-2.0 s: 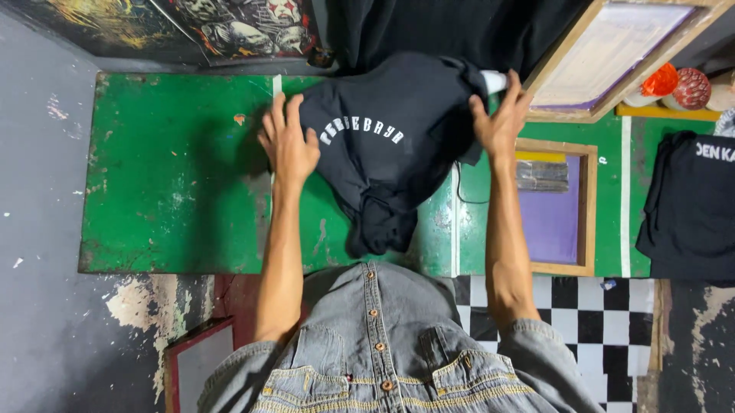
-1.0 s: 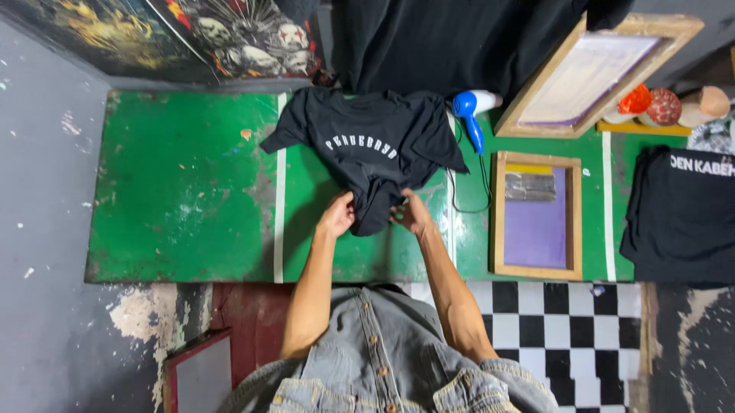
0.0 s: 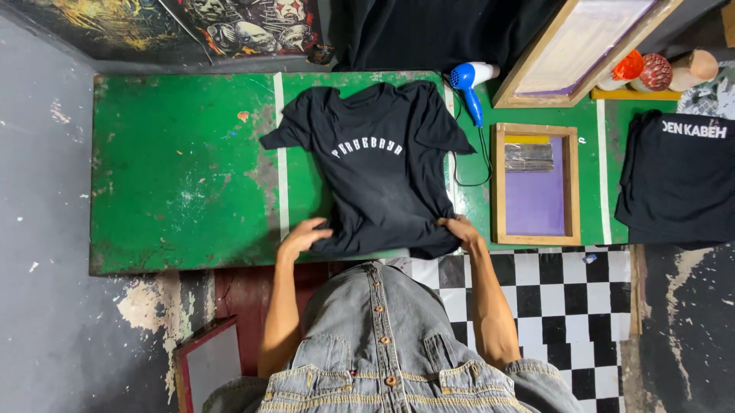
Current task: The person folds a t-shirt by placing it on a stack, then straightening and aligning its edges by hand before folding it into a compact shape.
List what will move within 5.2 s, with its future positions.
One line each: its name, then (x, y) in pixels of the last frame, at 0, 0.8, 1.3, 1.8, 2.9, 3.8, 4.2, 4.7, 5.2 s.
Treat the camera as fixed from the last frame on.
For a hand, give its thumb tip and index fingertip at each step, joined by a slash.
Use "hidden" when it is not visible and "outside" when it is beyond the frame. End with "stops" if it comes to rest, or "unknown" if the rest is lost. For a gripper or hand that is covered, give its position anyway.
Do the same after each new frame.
black t-shirt with arched PERSEBAYA print: (373, 170) (379, 194) (374, 190) (370, 188) (345, 163) (373, 171) (360, 194) (368, 182) (368, 180)
left hand: (329, 233)/(326, 225) (330, 224)/(320, 227) (291, 207)/(302, 200) (293, 212)/(287, 202) (286, 154)/(273, 146) (325, 220)/(322, 221) (319, 227)/(314, 229) (316, 230)/(312, 233) (328, 240)/(323, 242)
right hand: (437, 220)/(436, 224) (434, 230)/(435, 239) (448, 225)/(448, 228) (436, 199)/(451, 192) (339, 119)/(355, 93) (345, 85)/(346, 87) (337, 117)/(342, 119) (290, 153)/(295, 130) (343, 121)/(339, 120)

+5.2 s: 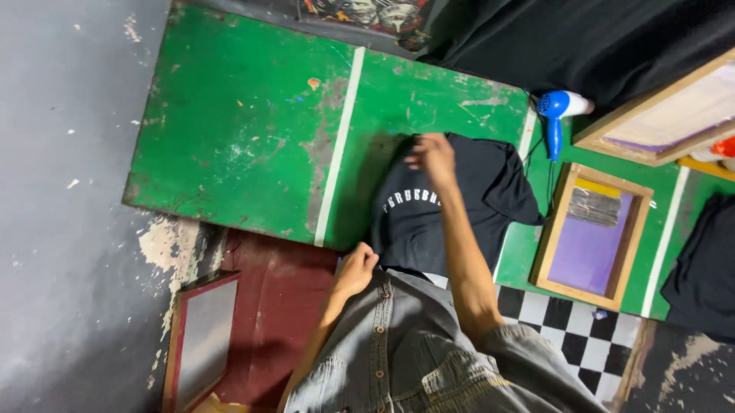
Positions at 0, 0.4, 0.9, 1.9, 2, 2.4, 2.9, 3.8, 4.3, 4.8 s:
black t-shirt with arched PERSEBAYA print: (434, 206) (459, 212) (425, 200) (431, 176) (428, 178) (432, 180) (429, 180) (445, 184) (451, 184) (444, 191)
left hand: (377, 255)/(370, 255) (387, 256)/(381, 256) (386, 184)/(376, 166) (400, 140)/(389, 114) (400, 139)/(389, 114) (402, 138)/(390, 112) (401, 137)/(389, 111) (485, 130)/(489, 118) (507, 116)/(502, 112) (493, 91)/(475, 98)
right hand: (426, 139)/(421, 136) (467, 135)/(461, 132) (447, 185)/(467, 172) (460, 156)/(488, 133) (474, 162)/(500, 145) (485, 240)/(495, 244) (485, 265)/(491, 272) (486, 273)/(491, 273) (491, 278)/(496, 277) (486, 284)/(492, 284)

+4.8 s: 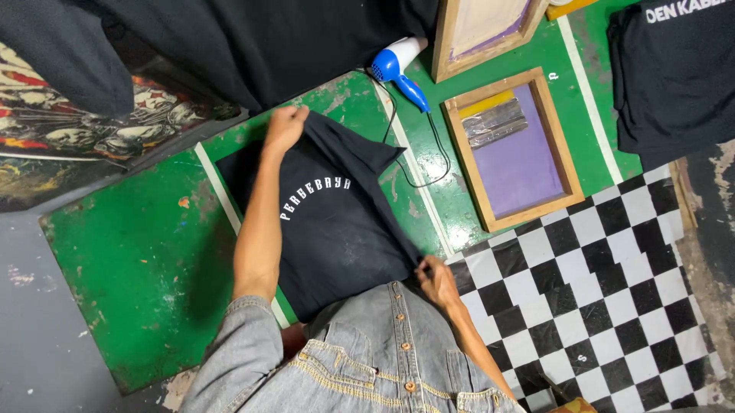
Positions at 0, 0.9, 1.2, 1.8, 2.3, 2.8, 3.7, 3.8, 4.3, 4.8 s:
black t-shirt with arched PERSEBAYA print: (325, 218) (326, 207) (323, 200) (327, 203) (330, 211) (326, 212) (326, 203) (324, 198) (321, 198) (323, 204)
left hand: (304, 106)/(298, 120) (279, 262)/(262, 259) (286, 287)/(286, 293) (292, 282)/(294, 282) (288, 291)/(297, 299) (281, 290)/(268, 284) (306, 189)/(286, 171) (304, 185)/(284, 167) (307, 227)/(287, 206) (310, 254)/(299, 242)
right hand: (423, 268)/(427, 264) (409, 245)/(411, 242) (407, 241)/(409, 246) (413, 237)/(414, 241) (417, 251)/(420, 252) (421, 259)/(435, 248) (339, 196)/(345, 158) (340, 192)/(344, 153) (364, 225)/(368, 194) (381, 243)/(393, 218)

